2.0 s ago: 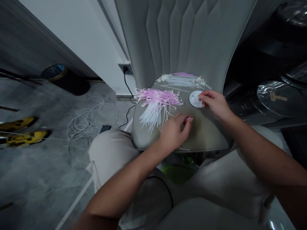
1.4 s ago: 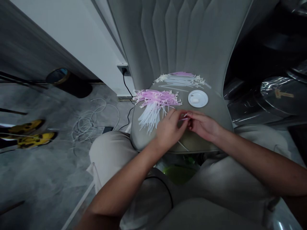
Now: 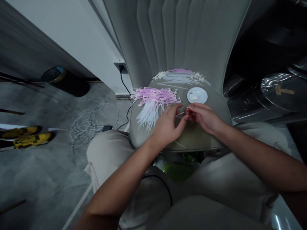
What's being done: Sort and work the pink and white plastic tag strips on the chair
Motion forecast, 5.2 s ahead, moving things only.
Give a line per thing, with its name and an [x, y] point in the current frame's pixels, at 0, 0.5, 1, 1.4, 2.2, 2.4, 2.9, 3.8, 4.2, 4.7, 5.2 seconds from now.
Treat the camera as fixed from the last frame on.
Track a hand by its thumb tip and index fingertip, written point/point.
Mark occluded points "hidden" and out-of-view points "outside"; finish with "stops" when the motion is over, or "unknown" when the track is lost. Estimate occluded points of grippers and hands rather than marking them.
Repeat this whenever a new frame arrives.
thin white plastic strip: [176, 142] [176, 140] [176, 139] [177, 137] [176, 137] [176, 138] [176, 137] [175, 135] [177, 133] stops
left hand: [186, 117]/[182, 106] [182, 116]/[183, 117] [183, 116]/[184, 116] [182, 115]/[183, 116] [181, 116]/[183, 116] [181, 116]/[184, 116] [182, 117]/[183, 117] [183, 116]/[183, 116] [183, 111]/[186, 110] [183, 112]/[184, 113] [184, 110]/[184, 112]
right hand: [188, 108]/[188, 111] [186, 109]/[189, 115] [184, 108]/[186, 116] [183, 108]/[187, 116] [183, 109]/[186, 117] [183, 109]/[186, 117] [183, 110]/[186, 118] [184, 111]/[187, 118] [184, 106]/[188, 112] stops

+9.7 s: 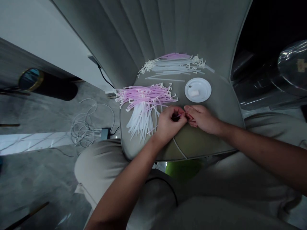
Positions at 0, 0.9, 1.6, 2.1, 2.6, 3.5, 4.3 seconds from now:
thin white plastic strip: [175, 141] [174, 136] [170, 121] [171, 120] [156, 122] [158, 119] [159, 120]
left hand: [182, 116]/[183, 116] [173, 121]/[175, 115] [138, 103]/[139, 99] [139, 91]/[138, 88] [132, 103]/[130, 104] [144, 114]/[140, 104] [135, 107]/[133, 93]
right hand: [182, 107]/[189, 118] [192, 110]/[192, 120] [188, 116]/[186, 118] [188, 118]/[184, 116] [165, 134]/[164, 132] [167, 118]/[165, 116] [168, 113]/[167, 113]

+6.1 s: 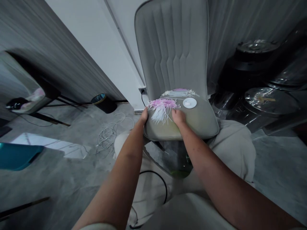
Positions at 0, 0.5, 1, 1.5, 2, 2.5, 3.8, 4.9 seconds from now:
left hand: [147, 106]/[150, 108] [146, 105]/[150, 109] [143, 99]/[148, 103] [137, 101]/[145, 104] [140, 104]/[148, 107] [144, 106]/[153, 110] [146, 106]/[153, 109] [147, 106]/[152, 109]

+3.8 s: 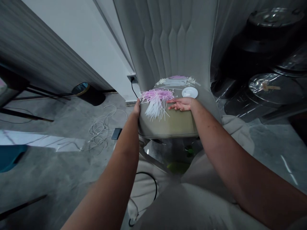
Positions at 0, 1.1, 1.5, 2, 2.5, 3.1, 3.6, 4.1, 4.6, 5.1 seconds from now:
left hand: [139, 99]/[147, 101] [140, 99]/[147, 103] [141, 100]/[148, 103] [137, 97]/[145, 101] [133, 78]/[138, 83] [163, 81]/[162, 79] [163, 84]/[161, 82] [165, 82]/[166, 82] [173, 99]/[174, 98] [176, 101]/[179, 99]
right hand: [172, 100]/[167, 103] [173, 106]/[167, 102] [173, 105]/[167, 102] [173, 105]/[167, 102] [172, 103]/[167, 102] [174, 99]/[168, 100] [174, 98]/[167, 100] [174, 99]/[168, 102] [174, 100]/[172, 102] [178, 99]/[179, 100]

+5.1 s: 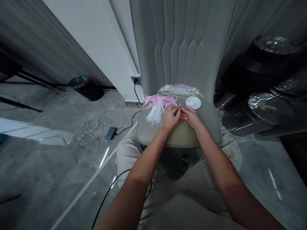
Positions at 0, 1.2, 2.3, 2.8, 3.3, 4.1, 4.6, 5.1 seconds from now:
translucent white plastic strip: hidden [180, 101] [182, 128] [178, 128] [178, 131] stops
left hand: [179, 110]/[181, 108] [183, 99]/[183, 99] [186, 120]/[186, 114] [181, 116]/[182, 114] [181, 116]/[181, 115] [181, 115]/[181, 115] [182, 115]/[182, 116] [181, 115]/[181, 114]
right hand: [181, 108]/[182, 110] [183, 105]/[182, 108] [185, 107]/[184, 110] [183, 113]/[181, 113] [182, 115]/[179, 115] [182, 115]/[179, 116] [182, 116]/[180, 119] [184, 114]/[183, 117]

